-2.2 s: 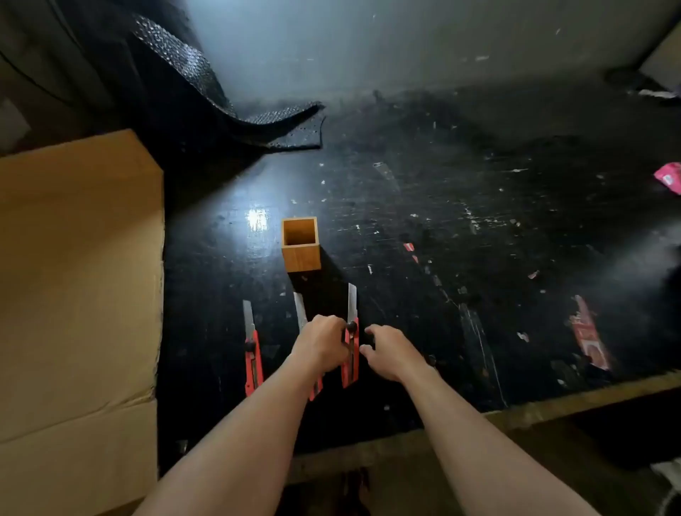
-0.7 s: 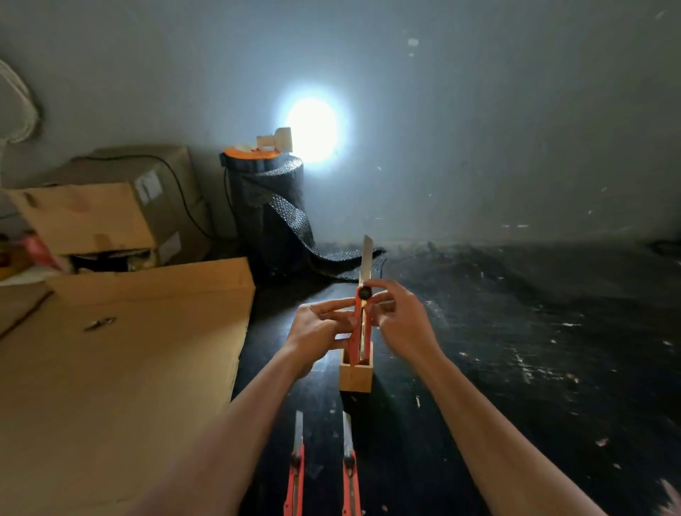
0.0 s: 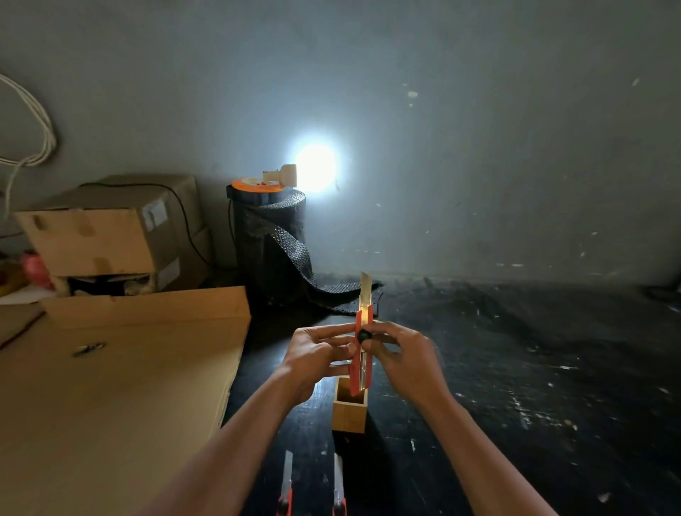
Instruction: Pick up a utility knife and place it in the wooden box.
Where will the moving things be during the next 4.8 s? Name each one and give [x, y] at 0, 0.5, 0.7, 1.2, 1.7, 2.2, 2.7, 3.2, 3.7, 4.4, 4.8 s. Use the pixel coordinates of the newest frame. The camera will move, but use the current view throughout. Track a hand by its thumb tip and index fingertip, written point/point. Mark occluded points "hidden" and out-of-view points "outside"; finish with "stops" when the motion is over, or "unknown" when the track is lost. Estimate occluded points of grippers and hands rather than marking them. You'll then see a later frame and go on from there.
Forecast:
red utility knife: [363, 343] [367, 349] [366, 348] [362, 341] [364, 321] [366, 318] [365, 319] [362, 344] [360, 359] [356, 380] [358, 380]
left hand: [355, 351]/[363, 331] [359, 345]/[368, 330] [362, 334]/[369, 325] [356, 326]/[362, 319] [360, 313]/[361, 293] [361, 311]/[362, 290] [359, 312]/[358, 291] [358, 342]/[357, 324] [353, 400]/[337, 360] [354, 405]/[338, 372] [349, 405]/[328, 375]
right hand: [366, 341]/[362, 326] [367, 353]/[364, 341] [367, 352]/[364, 338] [363, 375]/[361, 360] [352, 352]/[362, 329] [360, 349]/[362, 334] [358, 351]/[364, 339] [362, 336]/[364, 323] [363, 354]/[365, 351] [364, 372]/[360, 369] [371, 383]/[372, 373]

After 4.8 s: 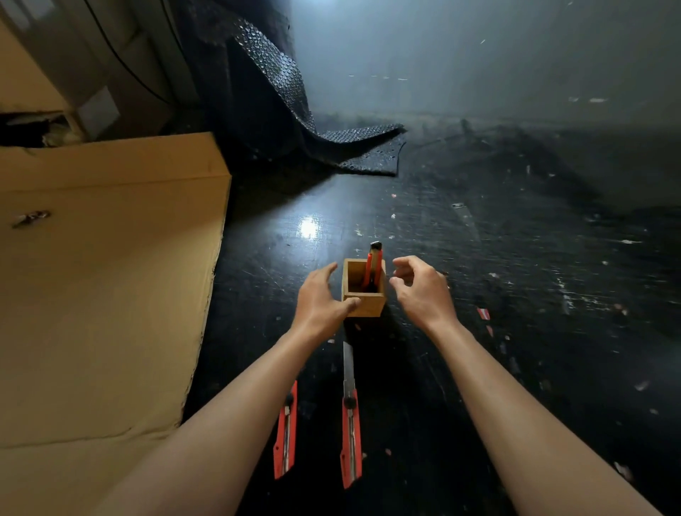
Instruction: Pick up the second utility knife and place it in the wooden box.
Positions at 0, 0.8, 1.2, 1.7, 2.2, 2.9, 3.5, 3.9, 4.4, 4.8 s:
red utility knife: [350, 421] [358, 451] [390, 412] [468, 310] [474, 310] [462, 308] [482, 250] [483, 239] [447, 237] [413, 257]
left hand: [363, 301]/[335, 262] [351, 439]/[352, 411] [370, 385]/[374, 354] [397, 274]/[427, 227] [402, 269]/[427, 215] [411, 256]/[412, 198] [420, 230]/[424, 166] [422, 222]/[428, 159] [405, 230]/[412, 163] [384, 252]/[390, 195]
right hand: [393, 276]/[395, 261] [360, 438]/[355, 422] [383, 386]/[383, 364] [440, 218]/[432, 189] [436, 247]/[426, 218] [428, 304]/[420, 277] [427, 289]/[448, 247] [433, 282]/[463, 242] [418, 288]/[424, 261] [395, 300]/[413, 266]

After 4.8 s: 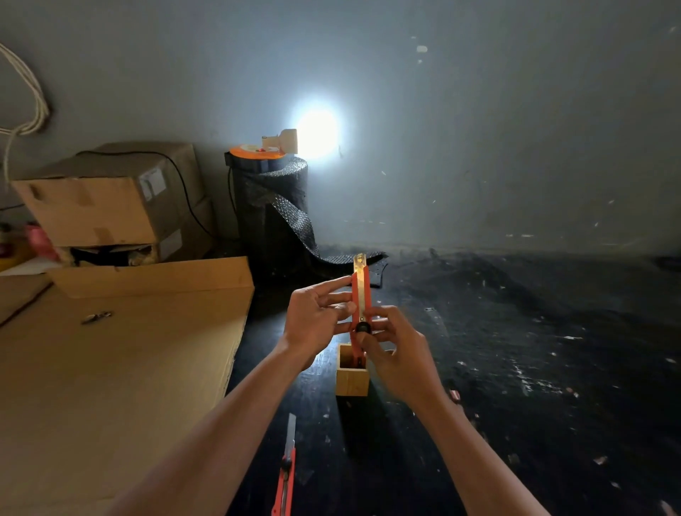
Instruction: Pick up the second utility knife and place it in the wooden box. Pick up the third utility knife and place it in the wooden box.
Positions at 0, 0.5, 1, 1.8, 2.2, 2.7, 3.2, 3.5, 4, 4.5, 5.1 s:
red utility knife: [361, 304] [355, 321] [350, 334] [346, 345] [349, 347] [349, 347] [349, 347] [349, 347] hidden hidden hidden
red utility knife: [286, 475] [286, 475] [286, 475] [286, 475] [286, 475] [285, 477] [303, 449] [330, 395] [361, 336] [355, 323] [360, 318]
left hand: [351, 310]/[354, 281] [347, 325]/[348, 302] [350, 369]/[332, 339] [343, 368]/[333, 346] [302, 424]/[299, 401] [278, 493]/[283, 468] [299, 465]/[308, 438] [323, 411]/[328, 388] [348, 354]/[357, 328] [347, 334]/[352, 307] [351, 329]/[358, 302]
right hand: [356, 332]/[364, 313] [353, 302]/[358, 296] [349, 320]/[353, 323] [352, 337]/[351, 330] [333, 388]/[332, 380] [294, 494]/[291, 483] [307, 470]/[308, 455] [333, 419]/[336, 402] [365, 325]/[364, 308] [359, 355]/[356, 341] [357, 354]/[363, 327]

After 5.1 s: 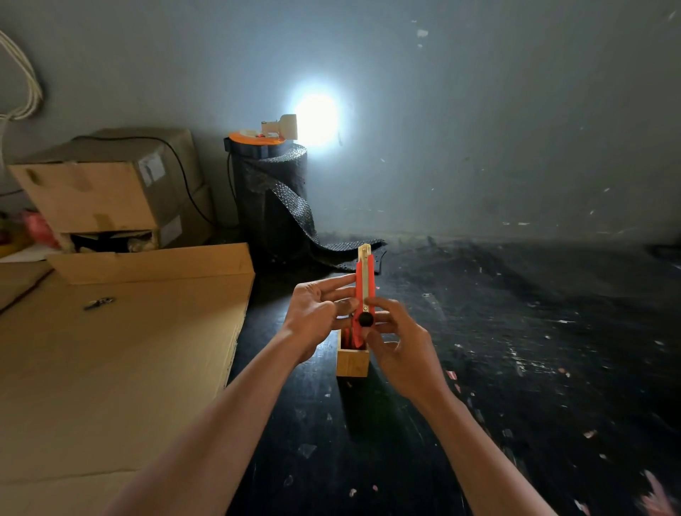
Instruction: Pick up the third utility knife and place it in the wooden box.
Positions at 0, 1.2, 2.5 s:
red utility knife: [364, 295] [360, 303] [352, 334]
left hand: [355, 307]/[362, 281] [353, 314]/[357, 289] [348, 353]/[338, 324]
right hand: [361, 330]/[366, 304] [361, 317]/[370, 307] [360, 327]/[358, 325]

